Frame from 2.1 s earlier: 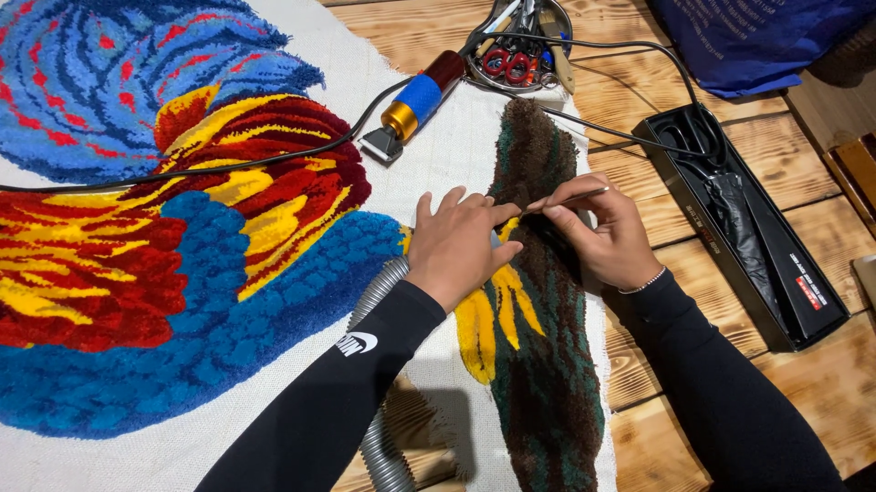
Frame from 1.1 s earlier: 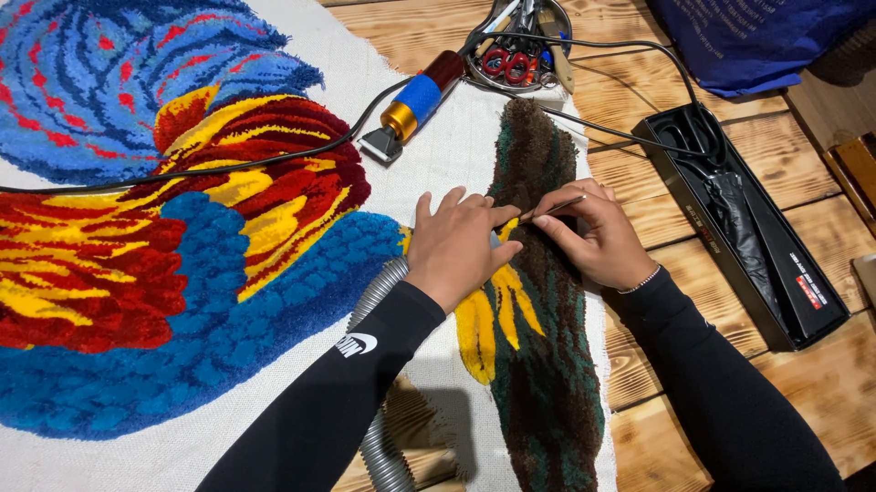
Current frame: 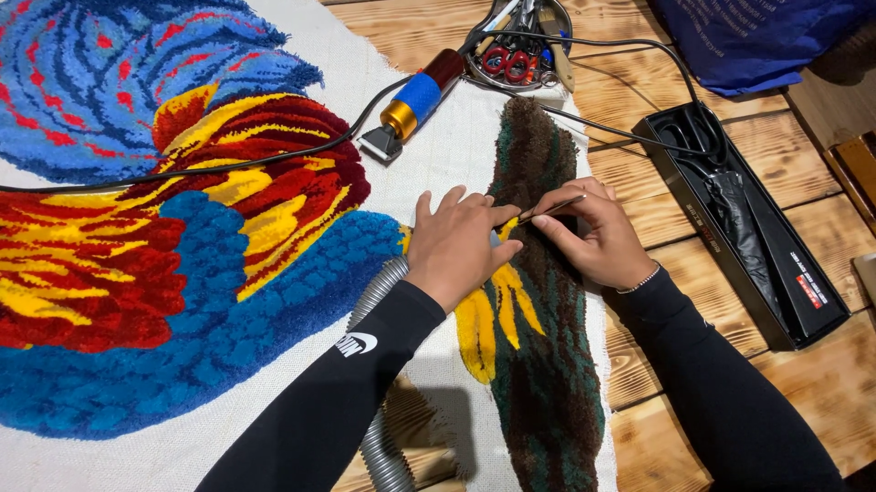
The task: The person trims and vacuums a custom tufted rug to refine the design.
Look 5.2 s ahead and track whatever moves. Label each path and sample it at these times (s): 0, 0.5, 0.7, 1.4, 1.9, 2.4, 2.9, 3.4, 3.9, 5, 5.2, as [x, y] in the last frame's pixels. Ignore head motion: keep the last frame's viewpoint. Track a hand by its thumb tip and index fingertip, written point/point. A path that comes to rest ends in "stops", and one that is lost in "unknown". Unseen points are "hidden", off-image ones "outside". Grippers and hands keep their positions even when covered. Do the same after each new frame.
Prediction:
metal tweezers: [552, 210] [552, 211] [554, 209] [563, 206] [555, 213] [570, 202] [557, 211] stops

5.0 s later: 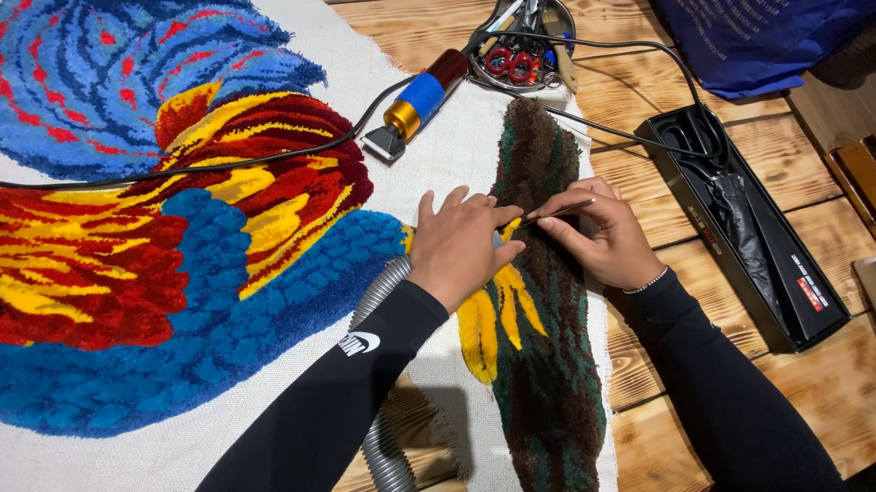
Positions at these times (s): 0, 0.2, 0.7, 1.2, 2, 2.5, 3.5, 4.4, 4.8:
metal tweezers: [560, 210] [555, 212] [559, 210] [564, 206] [561, 204] [565, 197] [571, 193] [580, 200] [565, 203]
gray ribbed vacuum hose: [375, 292] [375, 292] [375, 292] [375, 292] [361, 416] [393, 367] [362, 384] [328, 447] [321, 334]
left hand: [519, 250]/[514, 212] [518, 250]/[514, 211] [518, 251]/[514, 212] [519, 251]/[514, 212] [501, 259]/[480, 204] [505, 217]/[482, 180] [500, 266]/[472, 237] [487, 295]/[468, 251] [474, 284]/[480, 239]
right hand: [546, 226]/[545, 216] [543, 228]/[542, 217] [545, 226]/[544, 215] [550, 222]/[550, 212] [556, 216]/[555, 224] [563, 208]/[540, 202] [574, 199]/[544, 199] [579, 183]/[575, 213] [570, 183]/[557, 216]

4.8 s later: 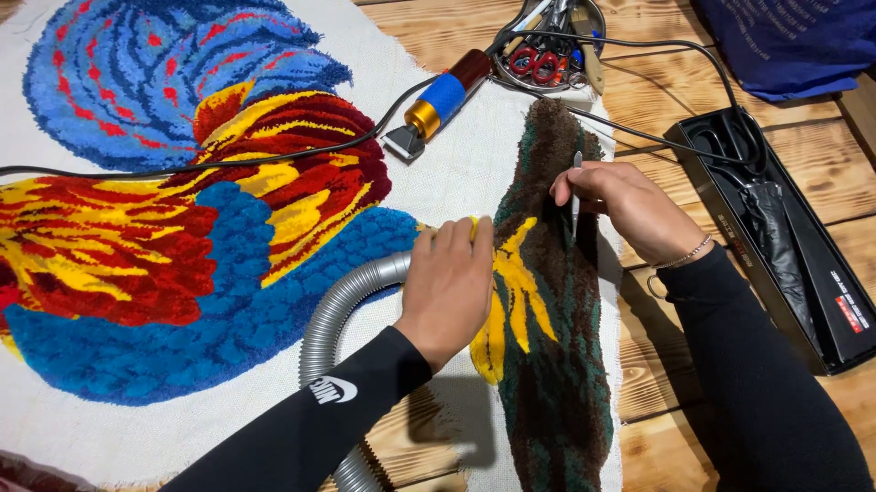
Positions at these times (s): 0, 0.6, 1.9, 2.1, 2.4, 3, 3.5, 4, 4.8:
metal tweezers: [575, 191] [548, 190] [534, 212] [536, 210] [534, 213] [532, 215] [532, 216] [532, 214] [545, 204]
left hand: [480, 269]/[487, 225] [509, 288]/[521, 235] [524, 286]/[510, 227] stops
right hand: [579, 172]/[567, 205] [556, 186]/[544, 185] [529, 226]/[527, 212] [528, 224]/[528, 211] [530, 228]/[527, 216] [526, 231]/[526, 221] [528, 231]/[525, 220] [527, 229]/[525, 222] [536, 218]/[537, 208]

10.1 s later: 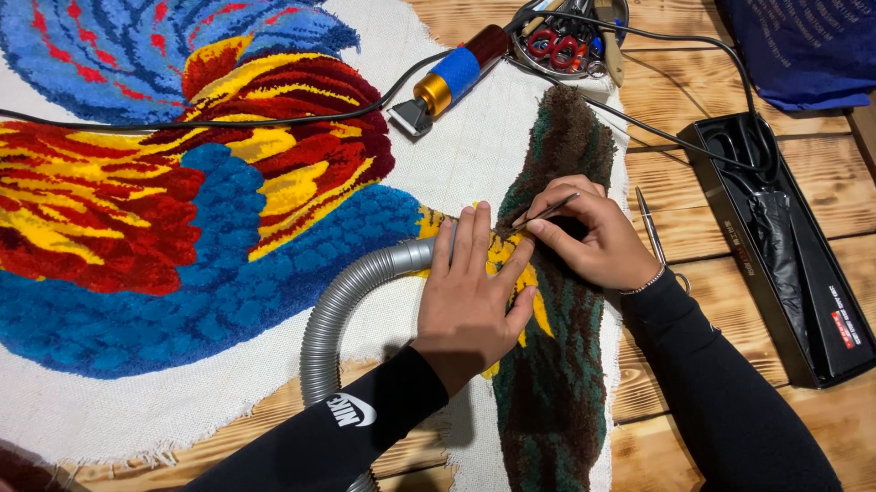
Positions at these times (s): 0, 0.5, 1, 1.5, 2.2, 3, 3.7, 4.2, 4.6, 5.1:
metal tweezers: [543, 213] [548, 210] [545, 212] [560, 201] [552, 207] [554, 204] [557, 205] [577, 190] stops
right hand: [537, 229]/[533, 216] [540, 227]/[538, 212] [538, 228]/[536, 215] [549, 215]/[550, 202] [543, 224]/[541, 213] [544, 222]/[542, 209] [546, 223]/[544, 210] [567, 200]/[565, 191] [573, 193]/[570, 185] [570, 194]/[568, 183]

